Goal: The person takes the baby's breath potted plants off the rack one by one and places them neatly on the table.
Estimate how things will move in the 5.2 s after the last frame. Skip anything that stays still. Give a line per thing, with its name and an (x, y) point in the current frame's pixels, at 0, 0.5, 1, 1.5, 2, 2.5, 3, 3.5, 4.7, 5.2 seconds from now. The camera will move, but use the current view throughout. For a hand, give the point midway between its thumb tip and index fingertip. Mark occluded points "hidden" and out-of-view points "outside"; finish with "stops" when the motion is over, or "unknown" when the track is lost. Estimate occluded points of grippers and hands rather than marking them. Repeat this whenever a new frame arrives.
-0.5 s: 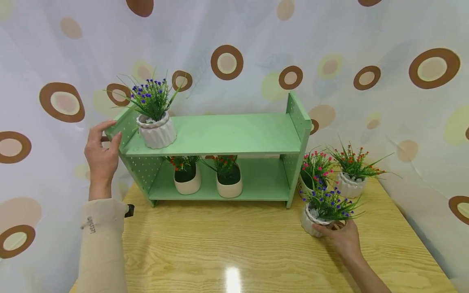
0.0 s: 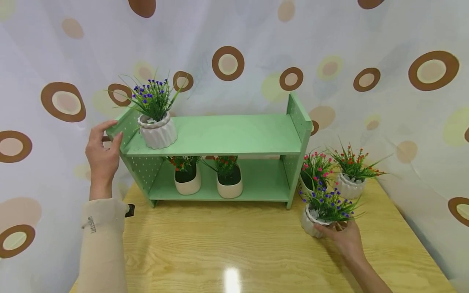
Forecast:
purple flowers in ribbed white pot: (157, 121) (157, 121) (157, 121) (157, 121) (157, 121) (167, 121) (187, 123) (214, 131) (276, 164) (319, 175)
right hand: (326, 211) (340, 182) (230, 145) (171, 128) (168, 129) (178, 123) (199, 127) (225, 136) (292, 174) (331, 186)

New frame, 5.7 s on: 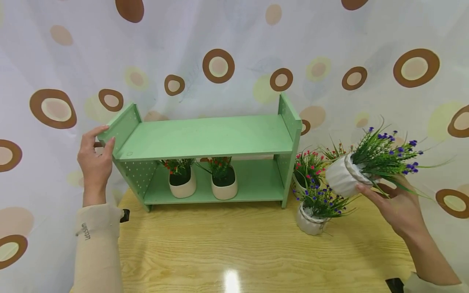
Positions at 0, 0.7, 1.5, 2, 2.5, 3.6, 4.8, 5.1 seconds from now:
purple flowers in ribbed white pot: (342, 175) (385, 178) (372, 198) (367, 203) (363, 205) stops

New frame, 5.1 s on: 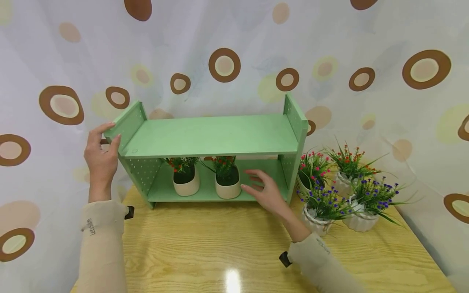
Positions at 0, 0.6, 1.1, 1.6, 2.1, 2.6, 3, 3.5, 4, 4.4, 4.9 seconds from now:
orange flowers in smooth cream pot: (227, 177) (227, 177) (226, 177) (231, 178) (235, 180) (238, 184) (243, 188) (250, 193) (261, 201) (266, 206) (269, 210)
right hand: (249, 178) (239, 184) (240, 185) (244, 185) (249, 189) (253, 193) (258, 198) (265, 205) (276, 213) (281, 217) (284, 222)

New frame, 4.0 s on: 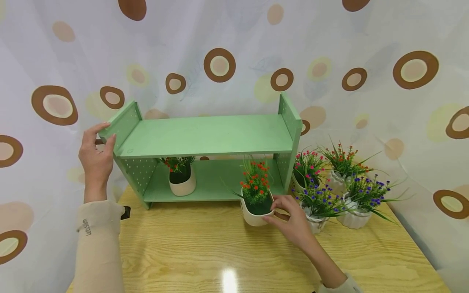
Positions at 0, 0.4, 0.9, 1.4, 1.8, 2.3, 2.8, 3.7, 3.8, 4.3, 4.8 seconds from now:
orange flowers in smooth cream pot: (256, 199) (262, 204) (265, 209) (264, 212) stops
right hand: (272, 212) (276, 216) (279, 220) (278, 223) (277, 224) (276, 226) (277, 225) (278, 206) (281, 198) (303, 130) (295, 123)

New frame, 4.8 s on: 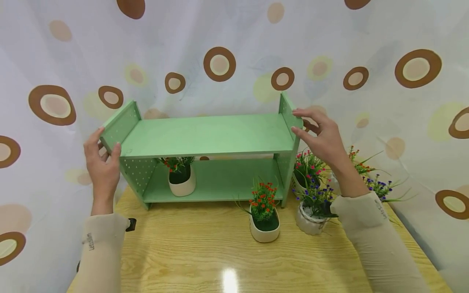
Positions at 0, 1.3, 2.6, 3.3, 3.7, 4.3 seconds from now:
orange flowers in smooth cream pot: (181, 176) (181, 175) (188, 178) (202, 191) (209, 201) (213, 211)
left hand: (121, 136) (187, 179) (192, 187) (204, 200) (209, 211) (213, 219)

